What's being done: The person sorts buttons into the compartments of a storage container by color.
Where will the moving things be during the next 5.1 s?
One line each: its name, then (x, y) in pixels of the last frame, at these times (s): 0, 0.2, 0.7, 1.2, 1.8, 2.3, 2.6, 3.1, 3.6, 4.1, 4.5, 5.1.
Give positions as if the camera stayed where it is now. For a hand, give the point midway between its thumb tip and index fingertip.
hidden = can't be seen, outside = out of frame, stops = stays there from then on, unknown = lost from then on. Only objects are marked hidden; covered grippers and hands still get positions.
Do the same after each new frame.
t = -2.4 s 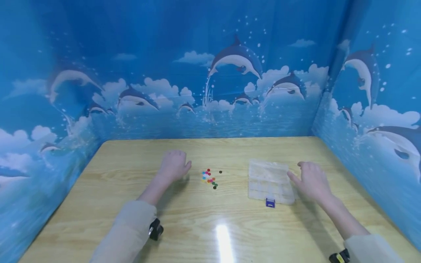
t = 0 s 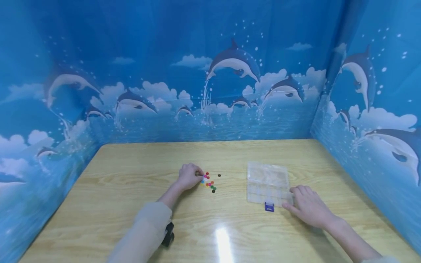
blue button: (203, 176) (203, 176) (203, 176) (202, 176) (201, 174) (203, 169) (210, 170) (221, 173) (233, 177) (242, 179) (253, 179) (268, 180)
left hand: (202, 177) (202, 177) (201, 177) (201, 178) (199, 174) (201, 170) (207, 171) (220, 174) (231, 176) (240, 179) (251, 179) (266, 180)

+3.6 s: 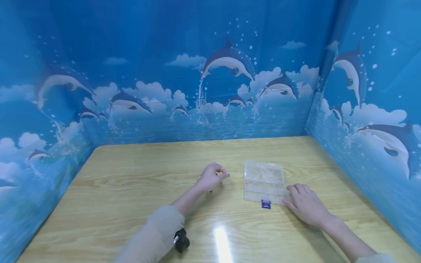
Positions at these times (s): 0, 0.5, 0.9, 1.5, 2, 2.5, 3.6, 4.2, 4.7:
blue button: (229, 175) (238, 177) (249, 177) (264, 177) (274, 180) (279, 183) (277, 191) stops
left hand: (227, 175) (236, 177) (247, 177) (262, 178) (273, 181) (278, 183) (279, 183) (265, 176) (254, 171)

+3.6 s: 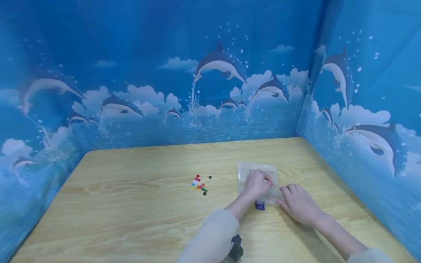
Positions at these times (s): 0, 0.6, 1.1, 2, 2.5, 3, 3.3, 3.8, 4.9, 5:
left hand: (272, 184) (259, 177) (247, 173) (215, 167) (199, 168) (190, 174) (186, 178) (191, 184) stops

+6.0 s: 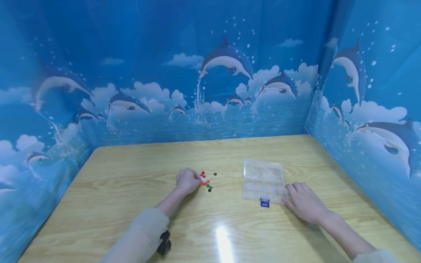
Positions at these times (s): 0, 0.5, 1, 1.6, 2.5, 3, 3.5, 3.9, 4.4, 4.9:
light blue button: (200, 180) (200, 178) (200, 174) (216, 173) (247, 176) (259, 177) (270, 180) (276, 180) (279, 183) (279, 186)
left hand: (201, 183) (199, 180) (198, 174) (215, 173) (246, 176) (258, 177) (268, 180) (276, 180) (278, 183) (278, 186)

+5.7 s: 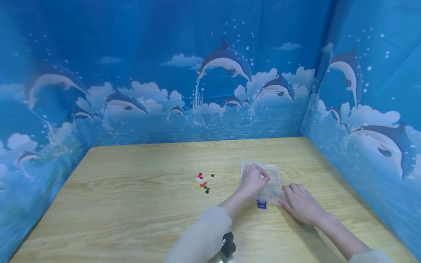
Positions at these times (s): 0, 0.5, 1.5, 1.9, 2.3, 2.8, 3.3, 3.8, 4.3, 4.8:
dark red button: (200, 174) (200, 174) (200, 174) (200, 174) (200, 174) (200, 174) (200, 175) (201, 175) (201, 174) (208, 170)
left hand: (269, 179) (257, 177) (215, 168) (202, 167) (200, 169) (199, 172) (199, 175) (198, 176) (199, 174) (207, 171)

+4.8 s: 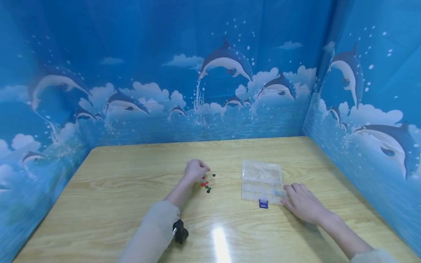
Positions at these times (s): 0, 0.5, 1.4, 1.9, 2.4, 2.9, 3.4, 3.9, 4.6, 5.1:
dark red button: (209, 170) (224, 172) (255, 181) (264, 185) (273, 190) (279, 191) (280, 194) (280, 198) stops
left hand: (208, 171) (224, 172) (253, 181) (263, 185) (272, 189) (278, 192) (280, 196) (278, 191) (270, 183) (255, 173)

